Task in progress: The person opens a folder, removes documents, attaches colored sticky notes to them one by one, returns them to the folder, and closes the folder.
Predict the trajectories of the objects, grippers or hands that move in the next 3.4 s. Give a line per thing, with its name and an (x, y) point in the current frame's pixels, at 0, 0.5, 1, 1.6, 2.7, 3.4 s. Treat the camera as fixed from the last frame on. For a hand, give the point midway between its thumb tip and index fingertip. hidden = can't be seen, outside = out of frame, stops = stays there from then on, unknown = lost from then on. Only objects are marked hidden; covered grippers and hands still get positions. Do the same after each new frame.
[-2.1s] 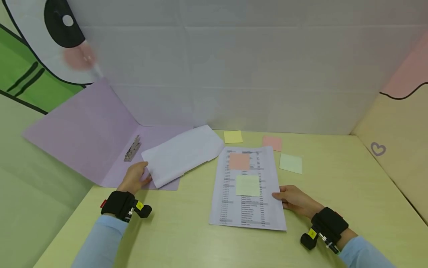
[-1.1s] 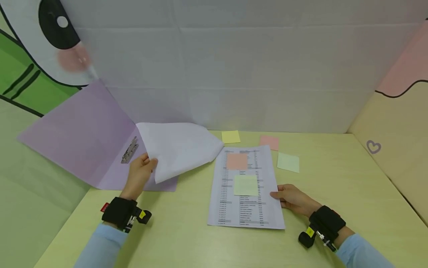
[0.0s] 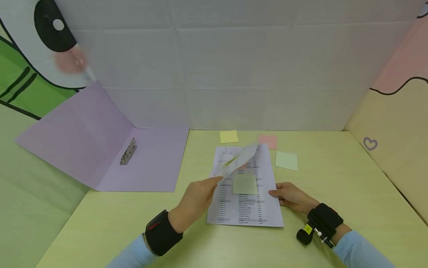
left hand: (213, 182) (231, 204) (234, 213) (234, 216) (196, 186) (150, 176)
right hand: (260, 190) (263, 191) (267, 183) (259, 191) (259, 190) (260, 188)

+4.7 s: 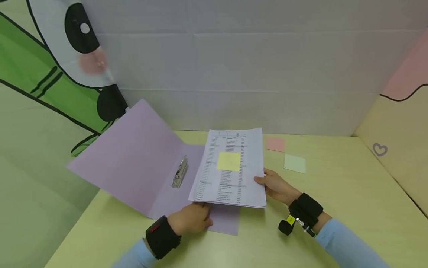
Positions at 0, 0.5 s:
stapled printed documents with sticky notes: (231, 167) (223, 173)
right hand: (246, 173) (237, 178)

